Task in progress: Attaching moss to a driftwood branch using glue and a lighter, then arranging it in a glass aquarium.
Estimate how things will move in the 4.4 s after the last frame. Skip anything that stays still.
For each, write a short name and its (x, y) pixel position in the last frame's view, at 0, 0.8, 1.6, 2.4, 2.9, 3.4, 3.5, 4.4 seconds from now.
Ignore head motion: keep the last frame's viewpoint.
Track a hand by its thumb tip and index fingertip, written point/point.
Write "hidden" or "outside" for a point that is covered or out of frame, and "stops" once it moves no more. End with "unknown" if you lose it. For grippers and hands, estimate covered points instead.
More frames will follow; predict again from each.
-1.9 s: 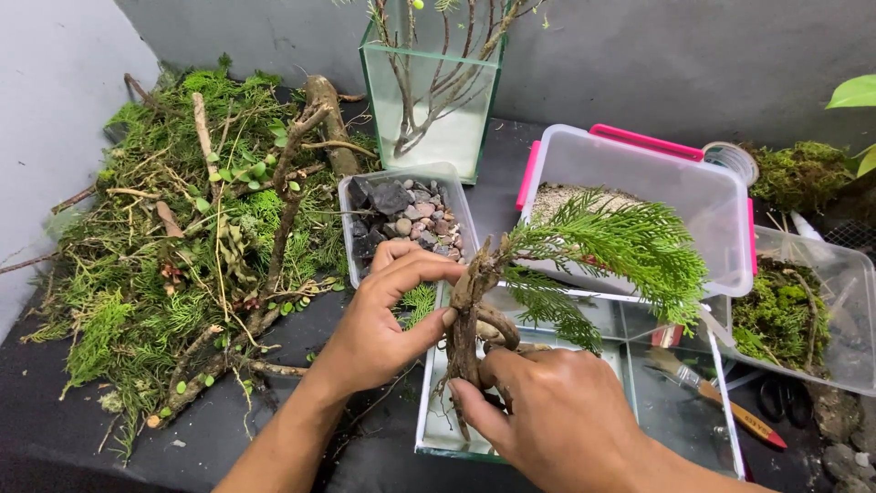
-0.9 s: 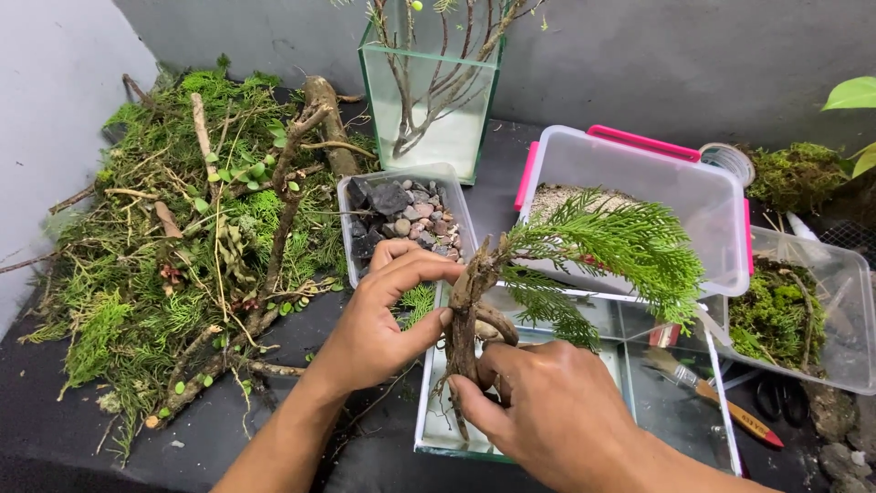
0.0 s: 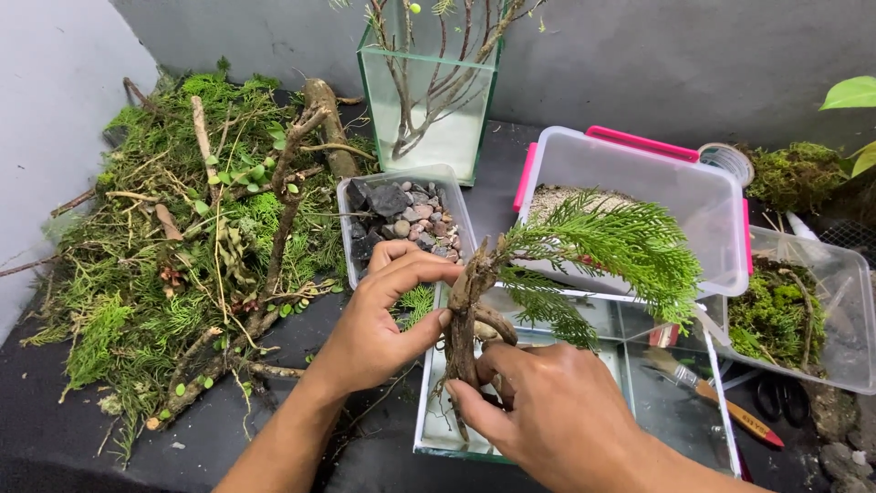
translucent glue stick: (710, 325) (710, 325) (710, 325) (685, 331) (476, 340) (429, 332) (432, 330) (482, 356)
red lighter: hidden hidden (743, 470) (743, 470) (743, 470) (743, 470) (743, 470) (603, 356)
left hand: (447, 312)/(460, 274) (419, 313)/(443, 246) (379, 282)/(384, 255) (528, 378)/(532, 330) (504, 368)/(501, 358) (424, 345)/(427, 329) (430, 348)/(435, 329) (469, 367)/(468, 349)
right hand: (456, 389)/(504, 390) (655, 384)/(651, 373) (757, 321)/(753, 318) (709, 377)/(673, 373) (626, 415)/(622, 381) (709, 468)/(748, 458) (702, 467)/(744, 455) (604, 381)/(592, 393)

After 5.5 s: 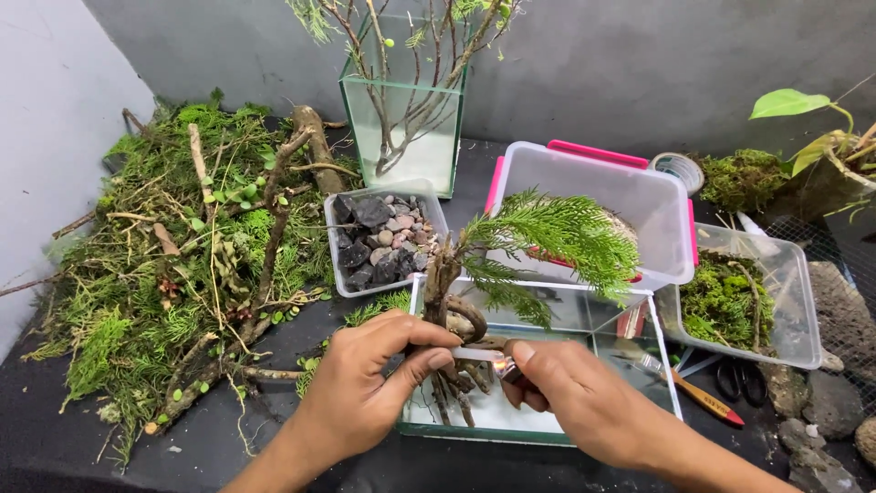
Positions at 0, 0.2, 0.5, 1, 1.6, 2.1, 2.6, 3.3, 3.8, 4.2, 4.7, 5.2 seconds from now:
translucent glue stick: (474, 353) (474, 358) (474, 360) (474, 362) (473, 362) (469, 361) (470, 362) (473, 365) (469, 362) (469, 362) (472, 363) (435, 324)
red lighter: (509, 368) (511, 371) (511, 371) (514, 372) (513, 370) (513, 375) (515, 371) (513, 374) (514, 373) (514, 372) (518, 373) (724, 399)
left hand: (446, 355)/(453, 346) (452, 363)/(455, 353) (452, 365)/(454, 354) (453, 365)/(457, 338) (445, 361)/(459, 337) (454, 367)/(460, 328) (453, 368)/(463, 330) (443, 360)/(463, 337) (455, 369)/(462, 329) (455, 370)/(463, 330) (444, 364)/(464, 334) (409, 340)/(412, 334)
right hand: (514, 340)/(528, 403) (515, 343)/(529, 404) (516, 342)/(528, 407) (517, 345)/(530, 409) (518, 343)/(527, 408) (519, 344)/(531, 410) (519, 346)/(528, 408) (519, 344)/(530, 410) (522, 344)/(530, 409) (521, 345)/(529, 410) (534, 344)/(542, 406) (725, 410)/(730, 405)

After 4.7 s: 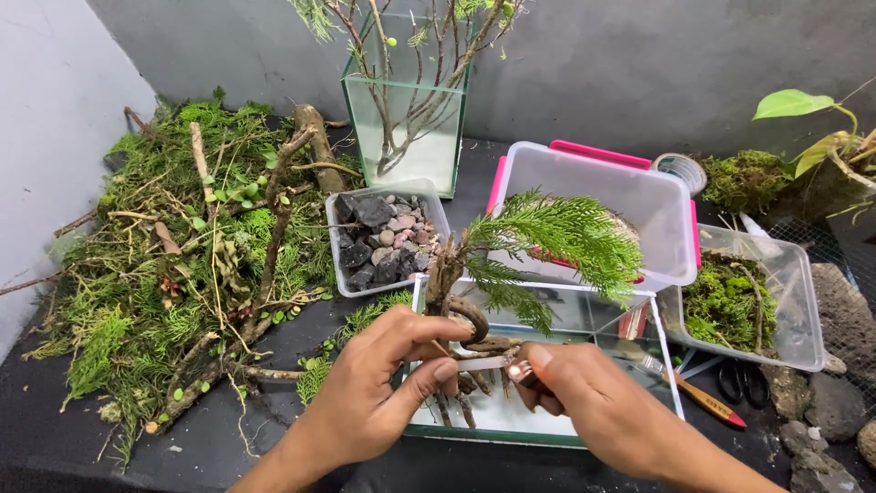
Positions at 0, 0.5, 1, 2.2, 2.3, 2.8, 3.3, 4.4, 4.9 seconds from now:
translucent glue stick: (475, 363) (437, 324) hidden (482, 316) (482, 314) (482, 310) (478, 307) stops
red lighter: (520, 373) (726, 400) (695, 467) hidden hidden hidden hidden hidden hidden
left hand: (447, 364)/(466, 334) (411, 340)/(414, 334) (426, 366)/(438, 351) (388, 309)/(399, 281) (392, 289)/(404, 262) (409, 292)/(419, 257) (412, 300)/(424, 258) (418, 299)/(432, 269) (417, 300)/(433, 269)
right hand: (537, 344)/(544, 406) (728, 411)/(733, 406) (721, 405)/(736, 402) (495, 338)/(514, 323) (490, 331)/(507, 315) (488, 321)/(501, 310) stops

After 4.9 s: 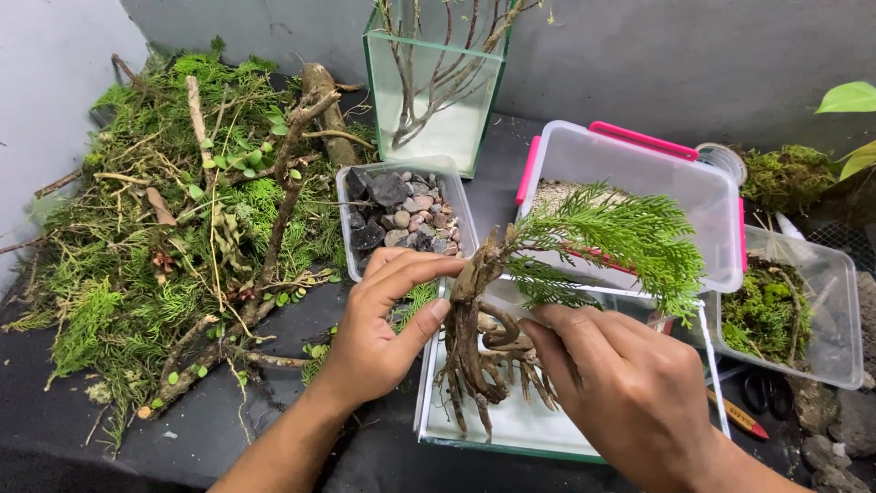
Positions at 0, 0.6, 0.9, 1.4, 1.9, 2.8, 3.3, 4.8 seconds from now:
translucent glue stick: (512, 312) (511, 312) (508, 311) (496, 311) (498, 310) (512, 310) (513, 310) (496, 320)
left hand: (444, 302)/(461, 266) (445, 303)/(462, 267) (448, 301)/(462, 266) (444, 299)/(462, 266) (441, 300)/(462, 267) (443, 303)/(462, 265) (445, 305)/(462, 266) (408, 287)/(449, 251)
right hand: (524, 325)/(539, 318) (525, 326)/(538, 314) (520, 329)/(534, 318) (502, 336)/(514, 321) (514, 328)/(529, 315) (522, 325)/(541, 320) (521, 324)/(540, 319) (531, 342)/(541, 326)

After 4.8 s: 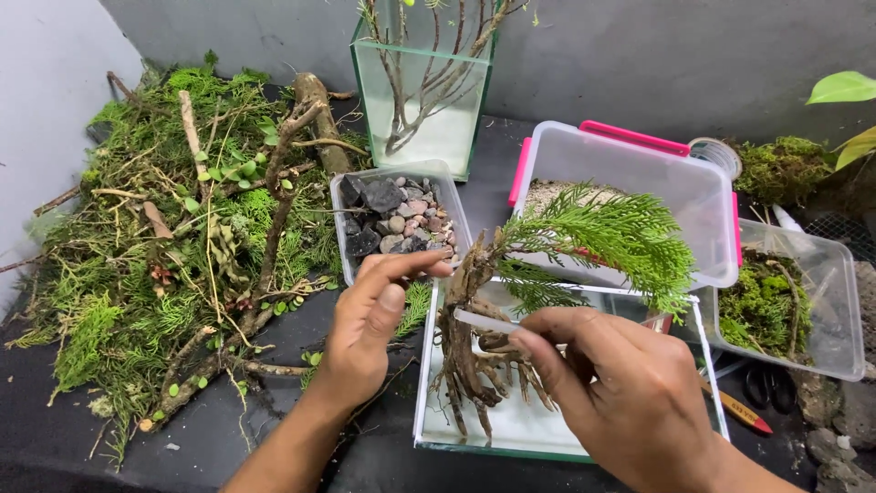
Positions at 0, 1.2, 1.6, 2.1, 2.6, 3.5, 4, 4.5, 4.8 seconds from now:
translucent glue stick: (486, 323) (480, 313) (481, 315) (476, 314) (477, 315) (486, 319) (472, 325) outside (792, 268)
left hand: (397, 293)/(438, 255) (369, 279)/(409, 251) (372, 282)/(410, 256) (371, 284)/(409, 258) (370, 282)/(409, 259) (368, 283)/(408, 260) (370, 282)/(410, 260) (370, 280)/(407, 255) (379, 280)/(410, 255)
right hand: (521, 344)/(530, 328) (508, 329)/(507, 314) (510, 332)/(511, 324) (508, 327)/(516, 321) (505, 316)/(530, 344) (501, 336)/(513, 311) (501, 334)/(510, 332) (861, 274)/(859, 272) outside

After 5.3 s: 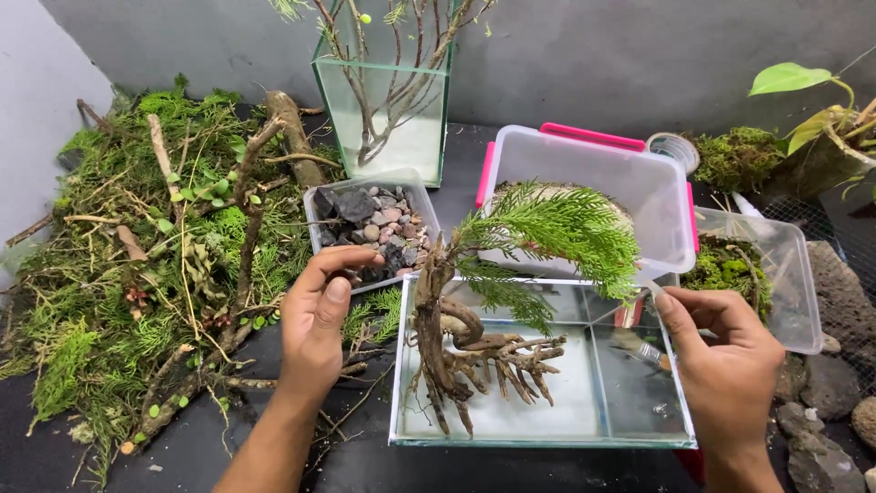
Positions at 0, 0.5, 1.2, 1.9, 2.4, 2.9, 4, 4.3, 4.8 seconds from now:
left hand: (345, 283)/(373, 258) (345, 283)/(376, 258) (436, 328)/(426, 286) (463, 317)/(452, 316) (467, 424)/(461, 416) (537, 473)/(529, 418) (475, 415)/(473, 388) (468, 412)/(466, 385) (449, 368)/(450, 355)
right hand: (661, 298)/(668, 291) (658, 306)/(670, 290) (530, 256)/(558, 248) unknown

